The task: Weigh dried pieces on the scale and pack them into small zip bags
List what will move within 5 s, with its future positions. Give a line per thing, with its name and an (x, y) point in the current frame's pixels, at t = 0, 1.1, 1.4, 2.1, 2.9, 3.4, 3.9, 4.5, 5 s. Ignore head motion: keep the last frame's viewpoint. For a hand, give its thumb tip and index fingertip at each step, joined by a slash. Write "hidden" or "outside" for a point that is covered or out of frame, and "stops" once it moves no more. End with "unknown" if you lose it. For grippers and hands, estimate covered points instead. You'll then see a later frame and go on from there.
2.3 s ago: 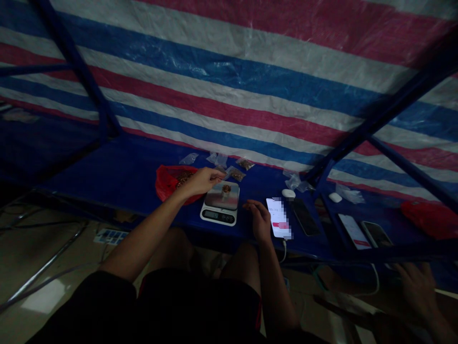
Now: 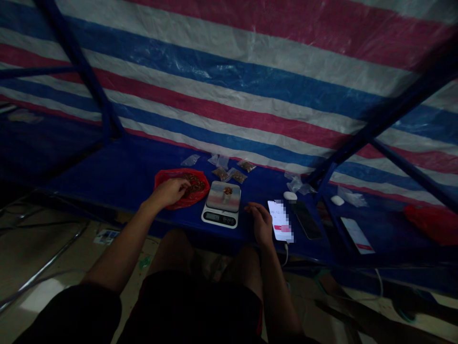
small clear zip bag: (191, 161) (193, 156) (194, 155) (203, 185) (211, 190) (218, 189) (221, 187) (223, 188) (219, 188)
left hand: (184, 189)/(191, 187) (199, 160)/(190, 155) (198, 159)/(195, 154) (205, 179)/(211, 178) (215, 198)/(217, 181) (221, 200)/(223, 178) (223, 199)/(228, 179) (225, 200)/(229, 180) (222, 197)/(226, 179)
right hand: (252, 207)/(248, 205) (253, 205)/(248, 204) (253, 205)/(248, 204) (252, 206)/(248, 204) (231, 200)/(235, 191) (225, 198)/(226, 190) (222, 199)/(222, 192) (226, 197)/(225, 191) (223, 194)/(221, 185)

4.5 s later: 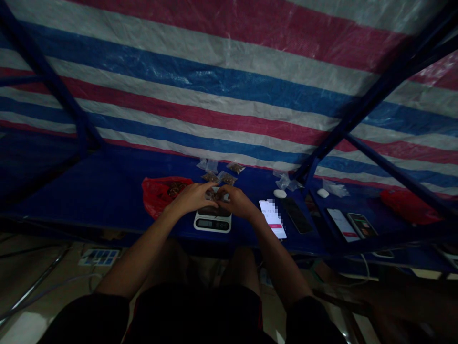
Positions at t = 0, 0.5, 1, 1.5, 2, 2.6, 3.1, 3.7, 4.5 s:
small clear zip bag: (213, 194) (209, 194) (206, 186) (203, 188) (201, 184) (194, 169) (191, 164) (191, 168) (194, 176)
small clear plastic cup: (222, 196) (220, 194) (215, 182) (221, 179) (223, 200) (226, 202) stops
left hand: (216, 205)/(218, 185) (213, 203)/(216, 183) (215, 193)/(213, 175) (209, 189)/(208, 179) (200, 179)/(201, 178) (192, 159)/(192, 158) (190, 158)/(188, 158) (197, 169)/(193, 167) (174, 197)/(178, 198)
right hand: (218, 202)/(215, 196) (214, 200)/(211, 191) (210, 187)/(200, 176) (222, 188)/(213, 169) (221, 204)/(219, 191) (233, 200)/(231, 196) (234, 199)/(232, 196) (230, 199)/(229, 198) (234, 199)/(231, 202)

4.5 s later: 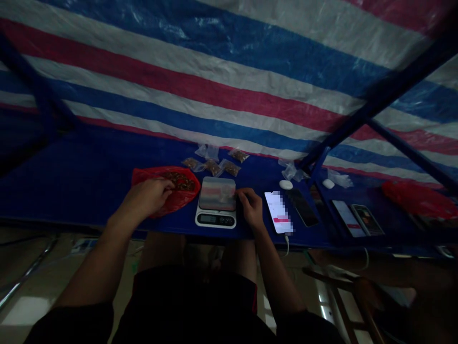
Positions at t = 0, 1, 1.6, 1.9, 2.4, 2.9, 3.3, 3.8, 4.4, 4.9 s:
left hand: (170, 190)/(174, 191) (179, 201)/(187, 193) (183, 189)/(186, 192) (208, 182)/(211, 183) (229, 190)/(233, 192) (232, 191)/(236, 196) (225, 190)/(241, 196) (215, 177)/(222, 175) (215, 182)/(218, 185) (230, 190)/(233, 193)
right hand: (240, 193)/(236, 196) (239, 194)/(235, 198) (245, 163)/(239, 167) (242, 167)/(236, 173) (239, 168)/(234, 174) (237, 169)/(233, 174) stops

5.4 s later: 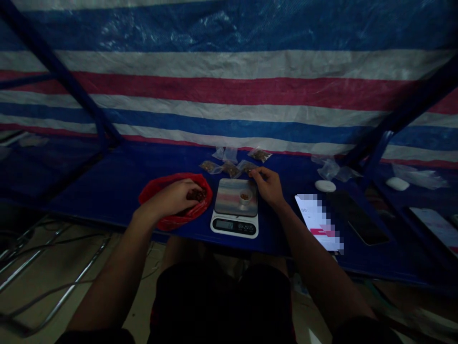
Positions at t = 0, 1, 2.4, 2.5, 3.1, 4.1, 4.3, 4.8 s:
red plastic bag of dried pieces: (175, 200) (175, 200) (175, 200) (175, 200) (176, 194) (185, 189) stops
left hand: (197, 200)/(204, 193) (197, 187)/(199, 189) (177, 172)/(172, 159) (184, 177)/(176, 162) (182, 161)/(185, 161) (196, 185)/(197, 188) (194, 187)/(198, 189) (214, 186)/(217, 187)

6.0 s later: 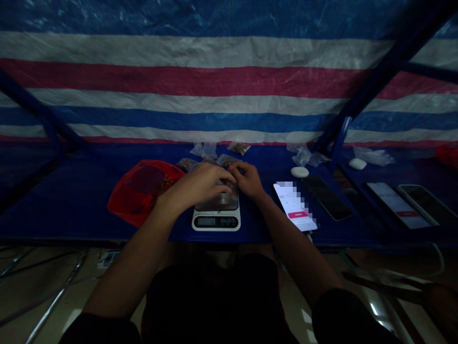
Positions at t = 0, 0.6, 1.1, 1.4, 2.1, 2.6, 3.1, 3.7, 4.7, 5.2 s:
small clear plastic cup: (224, 198) (218, 188) stops
left hand: (229, 187)/(237, 186) (222, 190)/(227, 179) unknown
right hand: (229, 166)/(229, 175) (229, 186)/(229, 189) (228, 193)/(232, 196) (220, 177)/(220, 181) (230, 163)/(228, 172) stops

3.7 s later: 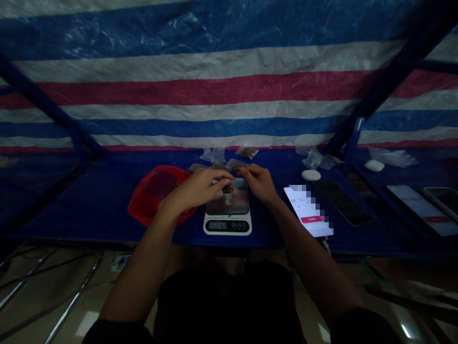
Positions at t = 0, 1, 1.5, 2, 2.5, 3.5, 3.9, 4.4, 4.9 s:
left hand: (229, 180)/(236, 182) (182, 198)/(185, 199) (211, 180)/(215, 182) (225, 186)/(232, 190) (231, 184)/(236, 185) (192, 196)/(195, 195) (193, 201)/(200, 198) (190, 199)/(193, 202) (189, 199)/(194, 203)

